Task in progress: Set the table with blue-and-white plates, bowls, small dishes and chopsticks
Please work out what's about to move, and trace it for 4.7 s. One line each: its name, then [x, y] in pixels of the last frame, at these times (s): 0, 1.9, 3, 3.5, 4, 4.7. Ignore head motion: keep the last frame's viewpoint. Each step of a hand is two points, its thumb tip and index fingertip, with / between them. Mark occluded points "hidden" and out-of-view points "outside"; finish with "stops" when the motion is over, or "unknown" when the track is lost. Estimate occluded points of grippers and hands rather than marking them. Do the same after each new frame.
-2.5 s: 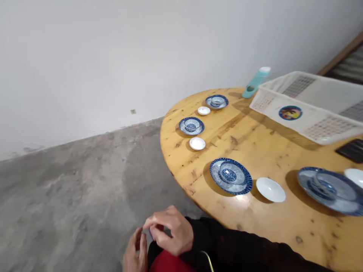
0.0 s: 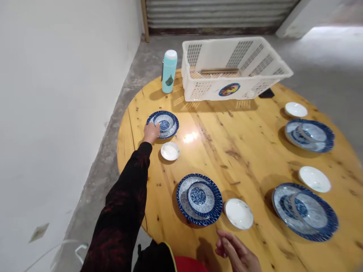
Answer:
blue-and-white bowl: [163, 123] [201, 193] [218, 238] outside outside [351, 256]
left hand: [158, 123]/[160, 129] [193, 191]/[190, 179] [220, 236]/[220, 227] outside outside outside/[352, 258]
right hand: [220, 234]/[215, 234] [217, 201]/[219, 193] [246, 259]/[236, 254] outside outside outside

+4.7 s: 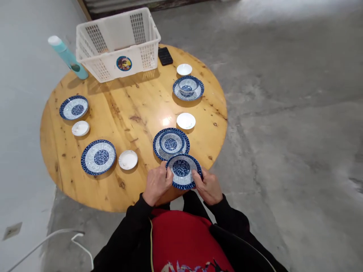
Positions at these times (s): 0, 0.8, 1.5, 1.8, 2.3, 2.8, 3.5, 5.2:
blue-and-white bowl: [183, 170] [170, 143] [169, 143] [168, 143] [183, 158] [228, 158] [270, 129] [190, 82]
left hand: [167, 168]/[168, 169] [160, 147]/[156, 144] [159, 145]/[154, 142] [161, 142]/[160, 142] [172, 156]/[171, 151] [221, 155]/[219, 152] [267, 124]/[258, 126] [186, 84]/[185, 87]
right hand: [194, 170]/[192, 174] [180, 139]/[178, 134] [178, 140]/[177, 135] [176, 139]/[173, 140] [192, 155]/[187, 157] [241, 153]/[229, 158] [279, 123]/[267, 130] [194, 76]/[190, 82]

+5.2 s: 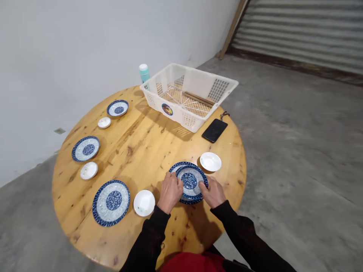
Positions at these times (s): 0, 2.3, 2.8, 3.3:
blue-and-white bowl: [190, 181] [214, 242] outside outside
left hand: [178, 179]/[179, 179] [205, 232]/[202, 212] outside/[318, 245] [357, 244]/[326, 219]
right hand: [201, 181]/[199, 179] [221, 244]/[213, 228] outside/[332, 257] outside/[345, 241]

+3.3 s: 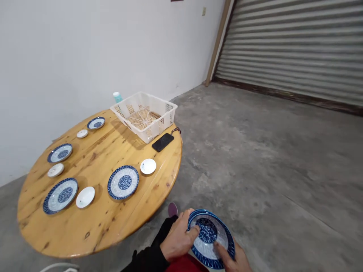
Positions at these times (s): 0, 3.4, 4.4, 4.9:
blue-and-white bowl: [209, 236] [133, 120] stops
left hand: [198, 226]/[197, 212] [136, 110]/[137, 112] [182, 205]/[181, 201] [178, 246]/[179, 237]

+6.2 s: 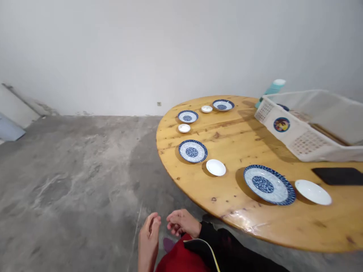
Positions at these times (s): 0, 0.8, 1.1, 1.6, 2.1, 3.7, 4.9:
blue-and-white plate: [223, 105] [223, 105] [223, 105] [223, 105] [223, 105] [227, 102] [188, 114]
left hand: [158, 217]/[160, 216] [126, 149]/[129, 156] [138, 137]/[141, 144] [145, 117]/[147, 121] [155, 112]/[157, 117] [218, 97]/[216, 98] [188, 104]/[184, 103]
right hand: [169, 221]/[168, 221] [132, 153]/[131, 155] [141, 144]/[140, 145] [146, 121]/[146, 124] unknown

